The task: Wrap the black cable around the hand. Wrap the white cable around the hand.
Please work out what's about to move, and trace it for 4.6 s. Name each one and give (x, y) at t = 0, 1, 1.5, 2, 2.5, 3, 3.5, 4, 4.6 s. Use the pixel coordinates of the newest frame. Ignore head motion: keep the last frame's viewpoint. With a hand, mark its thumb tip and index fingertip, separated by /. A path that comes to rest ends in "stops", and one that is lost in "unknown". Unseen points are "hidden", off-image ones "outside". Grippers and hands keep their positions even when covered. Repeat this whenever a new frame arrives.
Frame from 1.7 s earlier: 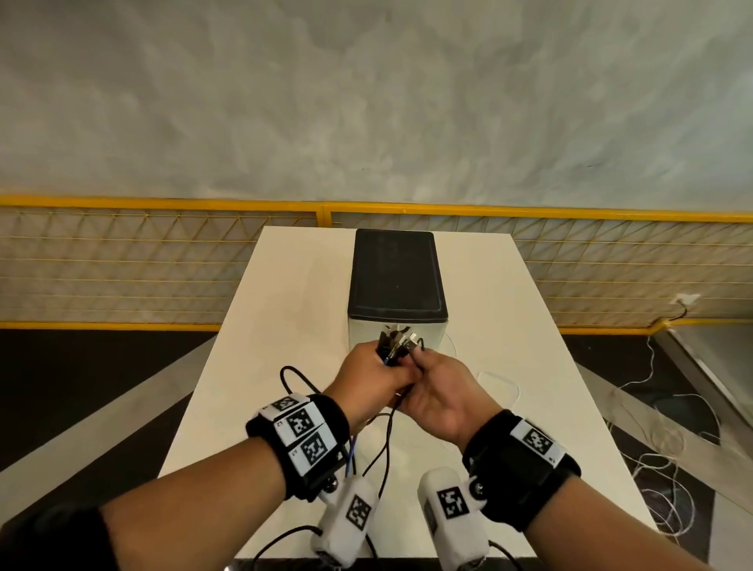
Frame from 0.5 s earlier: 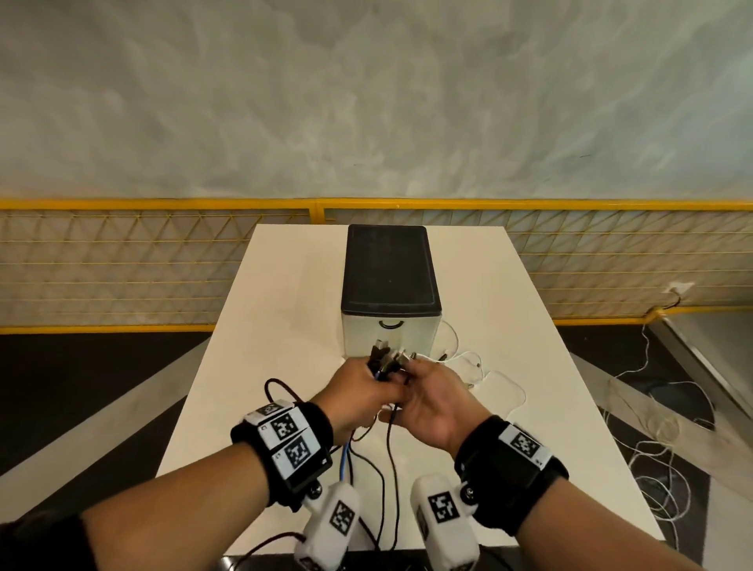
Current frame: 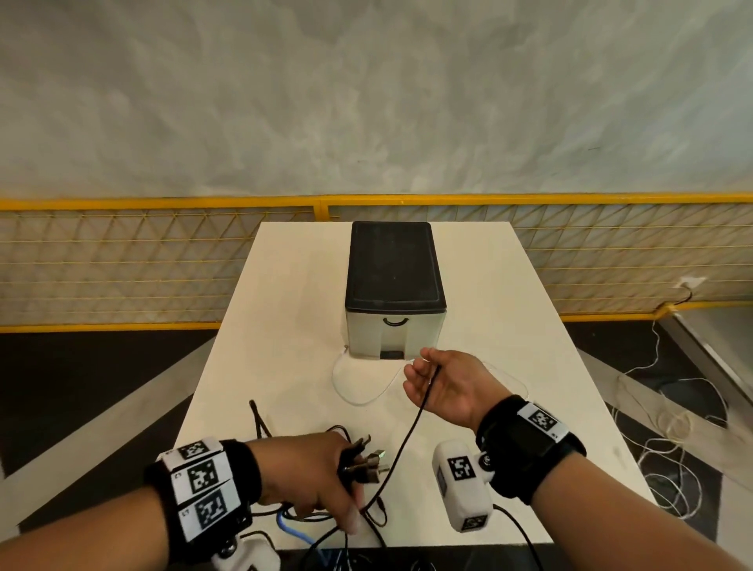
bundle of black, blue and white cables: (353, 477) (314, 347) (344, 342) (349, 333) (403, 337) (383, 344) (339, 386) (292, 406) (372, 392)
white cable: (489, 373) (489, 373) (489, 373) (487, 385) (478, 309) (409, 332) (401, 381) (404, 398) (402, 392)
left hand: (359, 532)/(358, 513) (342, 297)/(368, 320) (363, 296)/(393, 321) (369, 288)/(396, 310) (432, 297)/(446, 317) (402, 301)/(426, 312) (364, 350)/(375, 373) (331, 383)/(329, 405) (402, 406)/(401, 402)
right hand: (429, 355)/(420, 353) (458, 553)/(443, 550) (505, 380)/(491, 371) (503, 383)/(501, 384) (464, 325)/(470, 331) (437, 335)/(432, 362) (393, 375)/(393, 381) (441, 345)/(430, 346) (411, 347)/(388, 351)

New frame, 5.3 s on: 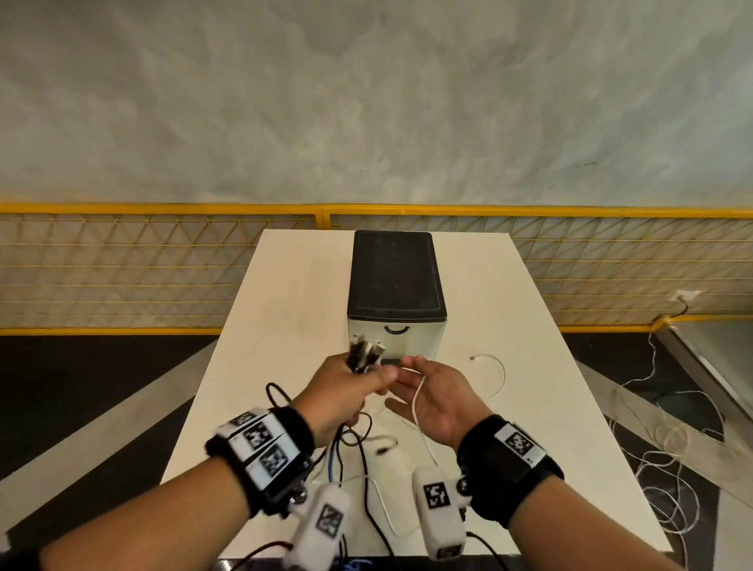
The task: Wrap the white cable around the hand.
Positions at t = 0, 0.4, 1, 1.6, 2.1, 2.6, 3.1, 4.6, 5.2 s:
bundle of black, blue and white cables: (353, 394) (380, 449) (342, 415) (382, 380) (378, 368) (389, 360) (365, 372) (330, 454) (400, 404)
white cable: (418, 424) (397, 466) (402, 554) (450, 460) (455, 460) hidden hidden hidden hidden
thin white cable: (497, 372) (497, 372) (497, 372) (497, 372) (443, 374) (406, 336) (384, 371) (441, 420) (433, 401)
left hand: (392, 375)/(389, 380) (404, 474)/(405, 470) (378, 389)/(381, 407) (411, 347)/(428, 353) (395, 321)/(411, 334) (403, 310)/(424, 319) (376, 322)/(392, 332) (335, 490)/(342, 473) (440, 421)/(433, 407)
right hand: (418, 361)/(397, 362) (423, 362)/(414, 360) (419, 535)/(416, 536) (498, 364)/(518, 376) (480, 319)/(473, 326) (408, 351)/(402, 356) (396, 361)/(388, 371) (517, 338)/(519, 331) (437, 383)/(419, 383)

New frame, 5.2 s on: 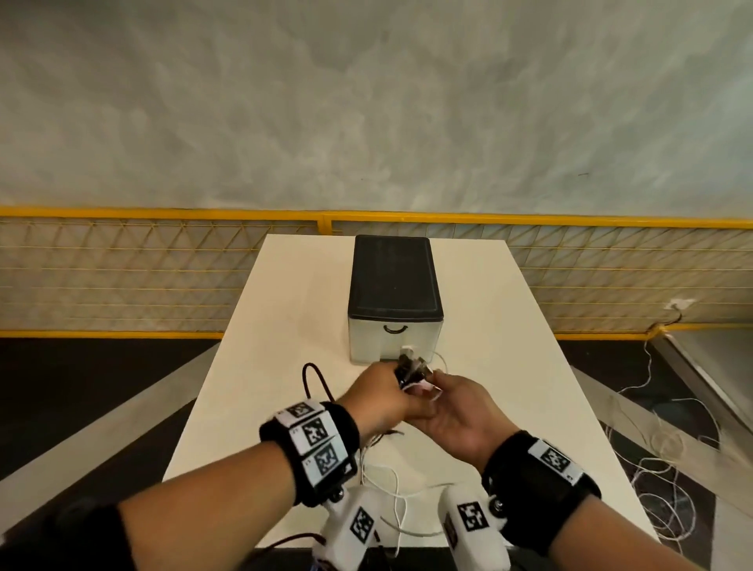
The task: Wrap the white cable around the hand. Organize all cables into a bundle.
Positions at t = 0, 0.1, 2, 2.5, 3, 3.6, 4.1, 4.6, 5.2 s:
bundle of black, blue and white cables: (398, 394) (398, 399) (346, 246) (318, 270) (353, 301) (356, 305) (370, 337) (358, 310) (359, 306)
left hand: (435, 411)/(428, 397) (427, 421)/(424, 411) (334, 139)/(373, 162) (279, 132)/(311, 152) (373, 232)/(422, 259) (363, 215)/(416, 233) (389, 325)/(399, 377) (359, 273)/(384, 292) (378, 279)/(398, 268)
right hand: (433, 377)/(416, 377) (425, 377)/(400, 381) (349, 358)/(354, 364) (411, 507)/(411, 492) (417, 404)/(416, 337) (355, 378)/(345, 372) (385, 355)/(393, 358) (367, 317)/(357, 306) (368, 342)/(375, 315)

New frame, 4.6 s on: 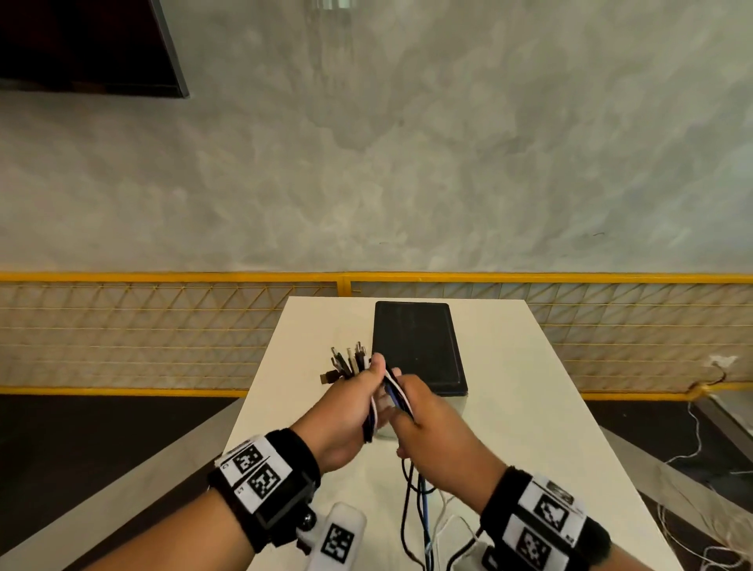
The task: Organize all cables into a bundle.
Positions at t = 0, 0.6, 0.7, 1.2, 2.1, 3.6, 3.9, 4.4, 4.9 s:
bundle of black, blue and white cables: (382, 397) (385, 397) (379, 394) (369, 410) (390, 366) (398, 414) (391, 374) (389, 354) (370, 350)
left hand: (383, 358)/(408, 375) (403, 370)/(423, 356) (396, 365)/(413, 352) (399, 356)/(410, 378) (398, 318)/(415, 318) (412, 455)/(394, 459) (403, 375)/(407, 385) (410, 328)/(422, 330) (379, 321)/(381, 326)
right hand: (391, 405)/(382, 393) (393, 434)/(400, 406) (389, 445)/(395, 424) (398, 487)/(401, 482) (389, 409)/(389, 350) (423, 406)/(447, 406) (407, 387)/(412, 395) (401, 397)/(401, 340) (431, 403)/(437, 393)

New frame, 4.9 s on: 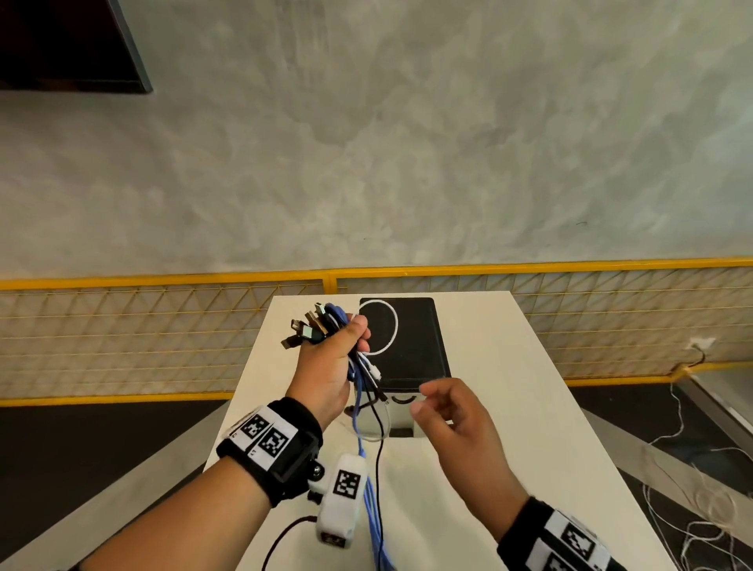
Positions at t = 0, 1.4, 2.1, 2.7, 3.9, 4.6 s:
bundle of black, blue and white cables: (349, 350) (391, 428) (391, 393) (368, 346) (386, 464) (398, 440)
left hand: (358, 320)/(360, 325) (389, 416)/(397, 401) (394, 378)/(401, 370) (361, 336)/(373, 333) (402, 455)/(403, 443) (406, 432)/(399, 414)
right hand: (411, 402)/(417, 391) (391, 423)/(377, 392) (399, 381)/(387, 366) (442, 334)/(425, 356) (391, 479)/(368, 445) (401, 449)/(380, 423)

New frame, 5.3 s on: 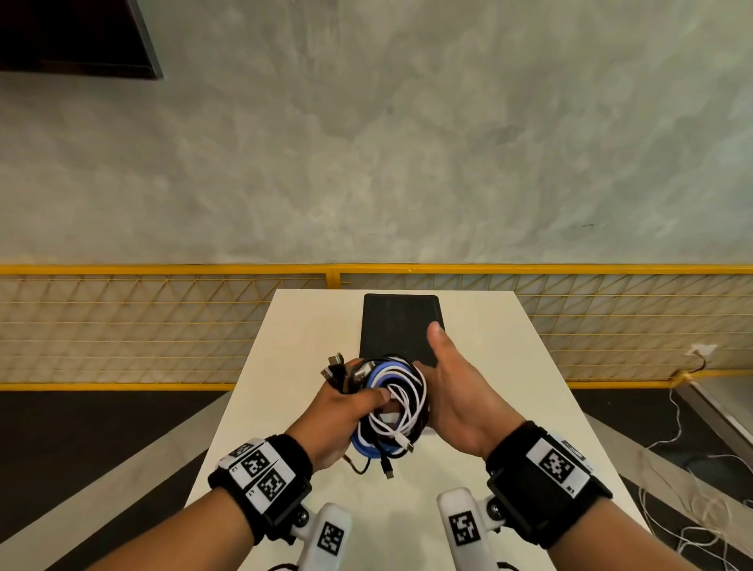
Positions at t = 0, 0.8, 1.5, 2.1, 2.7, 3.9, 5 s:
bundle of black, blue and white cables: (387, 407) (374, 411) (368, 440) (378, 448) (383, 432) (371, 415) (358, 417)
left hand: (389, 392)/(394, 374) (370, 397)/(374, 385) (383, 429)/(395, 392) (389, 425)/(398, 382) (400, 402)/(402, 394) (380, 407)/(384, 373) (358, 398)/(363, 373)
right hand: (419, 323)/(416, 337) (414, 396)/(393, 392) (365, 424)/(358, 383) (379, 454)/(391, 373) (382, 504)/(395, 364) (379, 438)/(394, 362) (403, 396)/(397, 399)

